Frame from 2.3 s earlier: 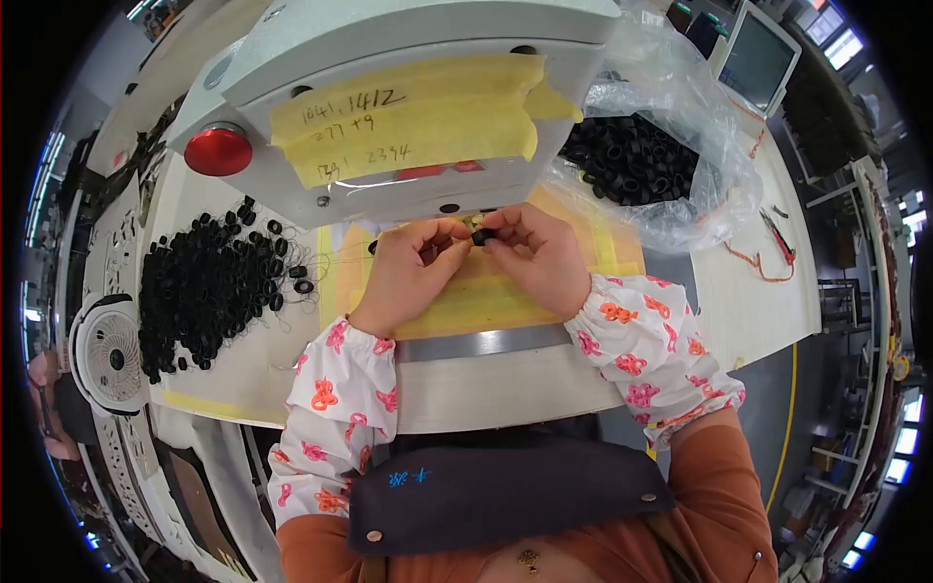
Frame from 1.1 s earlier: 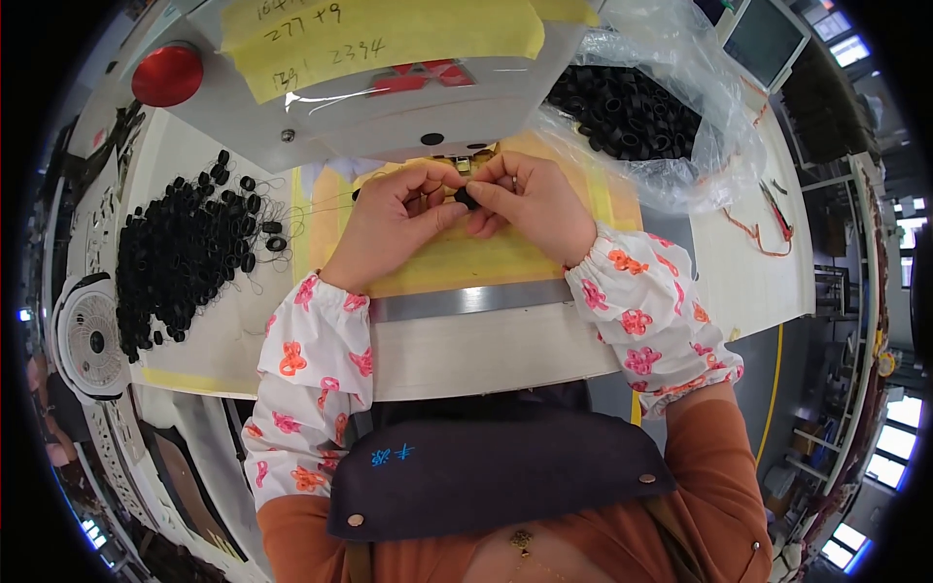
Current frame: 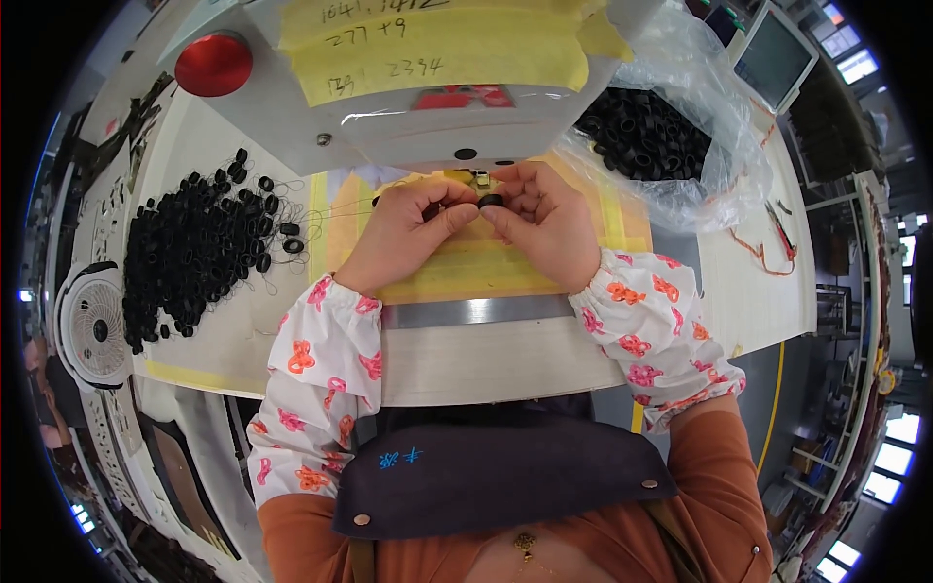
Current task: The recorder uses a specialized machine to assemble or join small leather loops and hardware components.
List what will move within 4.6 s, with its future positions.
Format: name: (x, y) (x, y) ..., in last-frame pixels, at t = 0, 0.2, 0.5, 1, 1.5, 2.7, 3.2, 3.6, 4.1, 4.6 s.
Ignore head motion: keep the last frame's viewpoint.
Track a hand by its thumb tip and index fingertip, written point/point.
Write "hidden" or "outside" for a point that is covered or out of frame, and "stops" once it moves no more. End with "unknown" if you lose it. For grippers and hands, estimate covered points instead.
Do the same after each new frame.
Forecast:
small black leather loop: (490, 201) (489, 205) (492, 200) (529, 204) hidden (508, 191) hidden hidden hidden hidden
left hand: (472, 211)/(471, 204) (474, 220)/(470, 216) (479, 210)/(473, 213) (510, 222)/(495, 216) (499, 197)/(480, 199) (495, 195)/(490, 203) (511, 204)/(496, 205) (509, 204)/(485, 205) (498, 207)/(488, 205) (503, 210)/(486, 211)
right hand: (489, 209)/(489, 192) (487, 210)/(495, 194) (506, 192)/(495, 191) (529, 210)/(533, 202) (517, 190)/(513, 178) (518, 193)/(508, 180) (524, 196)/(517, 178) (515, 201)/(507, 187) (507, 213)/(495, 189) (516, 211)/(509, 201)

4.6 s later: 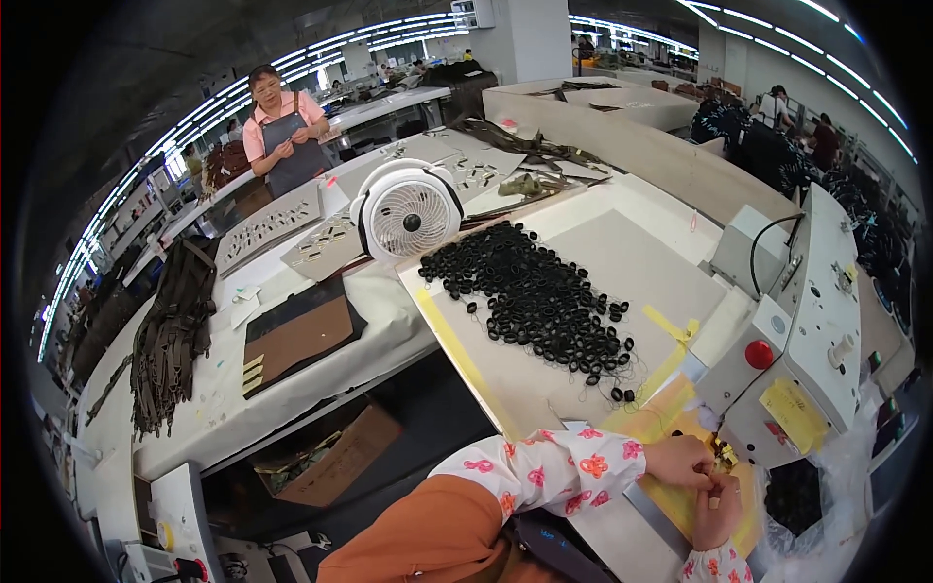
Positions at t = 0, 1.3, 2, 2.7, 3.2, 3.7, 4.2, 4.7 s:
small black leather loop: hidden hidden hidden hidden hidden hidden (678, 503) (708, 473)
left hand: (706, 481)/(695, 475) (707, 453)/(700, 446) (705, 453)/(702, 445) (706, 454)/(699, 446) (700, 448)/(704, 442) (697, 485)/(696, 485) (712, 472)/(710, 473) (700, 473)/(711, 462)
right hand: (708, 487)/(713, 479) (717, 464)/(720, 463) (720, 463)/(724, 465) (717, 464)/(721, 468) (718, 462)/(723, 459) (717, 470)/(720, 475) (675, 510)/(679, 504) (710, 475)/(705, 479)

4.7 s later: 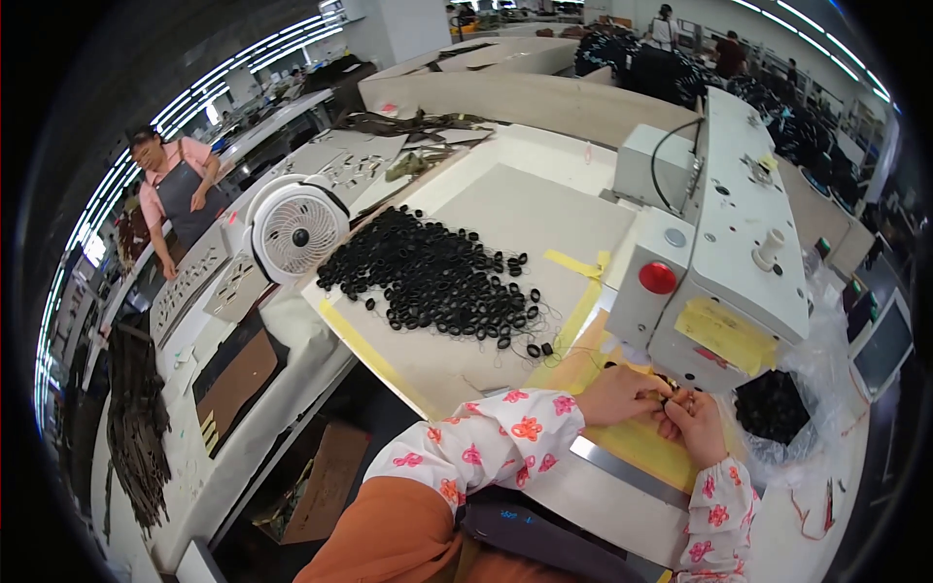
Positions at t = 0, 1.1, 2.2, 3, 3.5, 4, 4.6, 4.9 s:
small black leather loop: (666, 401) (671, 386) (669, 386) (658, 397) (626, 392) (607, 366) stops
pile of black loops with threads: (430, 277) (430, 277) (430, 277) (430, 277) (430, 277) (430, 277) (419, 257) (422, 263)
left hand: (656, 403)/(666, 389) (656, 380)/(649, 372) (651, 381)/(644, 377) (627, 410)/(630, 404) (603, 413)/(605, 405) (572, 340)/(570, 334) (544, 319)/(535, 301) (537, 313)/(532, 294)
right hand: (669, 402)/(665, 408) (676, 392)/(680, 395) (673, 392)/(679, 395) (663, 409)/(671, 407) unknown

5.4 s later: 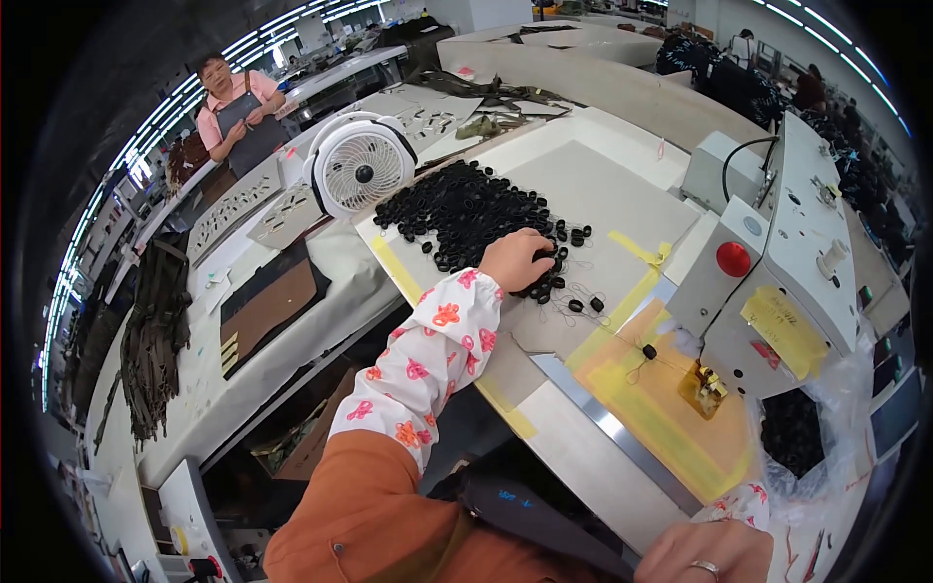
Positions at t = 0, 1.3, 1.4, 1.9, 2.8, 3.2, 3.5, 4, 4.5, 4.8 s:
left hand: (548, 261)/(544, 251) (698, 371)/(704, 358) (697, 371)/(704, 362) (685, 397)/(695, 386) (692, 401)/(691, 399) (681, 388)/(685, 385) (682, 389)/(684, 386) (690, 410)/(680, 400) stops
right hand: outside (764, 405)/(772, 393) (766, 406)/(774, 394) (762, 404)/(767, 392) (693, 415)/(707, 406) (689, 401)/(707, 389) (693, 401)/(709, 386) (692, 416)/(697, 394) (691, 417)/(698, 408) (694, 415)/(701, 407)

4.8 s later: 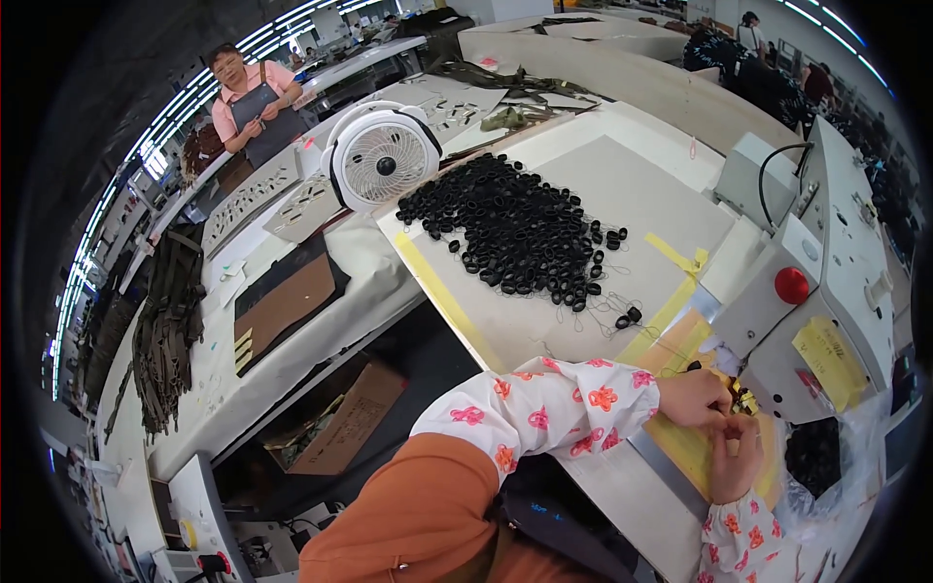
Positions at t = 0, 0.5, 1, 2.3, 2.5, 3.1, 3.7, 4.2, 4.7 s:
left hand: (720, 423)/(711, 416) (723, 432)/(724, 423) (711, 405)/(708, 397) (721, 403)/(718, 395) (726, 401)/(722, 394) (721, 401)/(713, 400) (729, 403)/(724, 393) (714, 418)/(718, 416) (720, 418)/(718, 419)
right hand: (722, 432)/(730, 425) (722, 437)/(733, 428) (723, 421)/(733, 417) (736, 419)/(740, 420) (739, 417)/(743, 418) (738, 418)/(743, 416) (743, 418)/(747, 421) (744, 408)/(746, 416) (734, 429)/(740, 425)

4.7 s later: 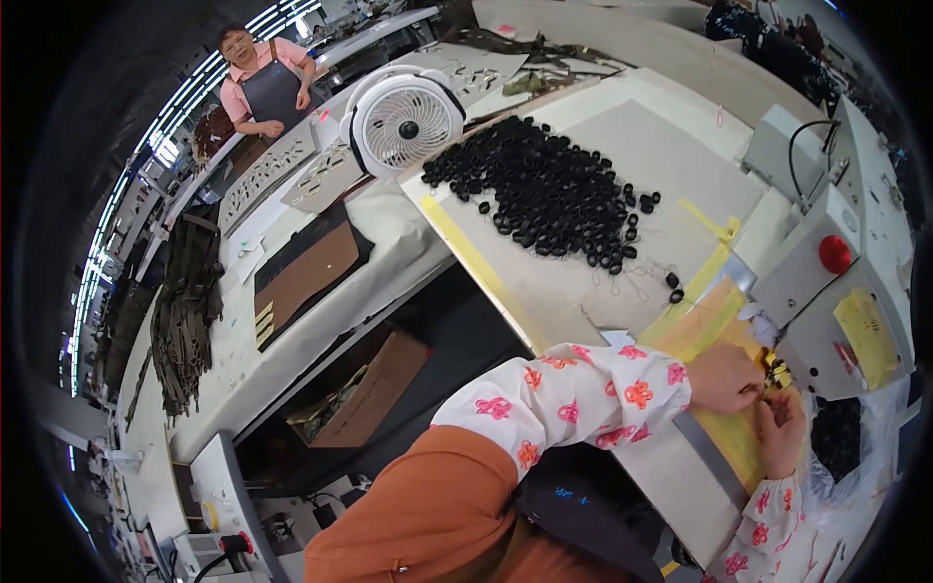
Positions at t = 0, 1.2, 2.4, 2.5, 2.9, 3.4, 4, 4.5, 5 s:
small black leather loop: hidden (757, 404) (755, 382) (756, 382) (755, 385) (758, 381) (760, 383) (750, 386) hidden
left hand: (749, 394)/(746, 395) (749, 395)/(744, 390) (750, 382)/(739, 373) (755, 379)/(743, 372) (751, 378)/(744, 371) (753, 372)/(747, 368) (756, 378)/(742, 368) (745, 374)/(731, 365) (731, 336)/(727, 324)
right hand: (760, 406)/(766, 402) (756, 416)/(757, 411) (763, 391)/(766, 395) (765, 392)/(770, 395) (764, 395)/(769, 399) (767, 392)/(772, 397) (767, 395)/(771, 397) (777, 395)/(778, 400) (815, 412)/(829, 394)

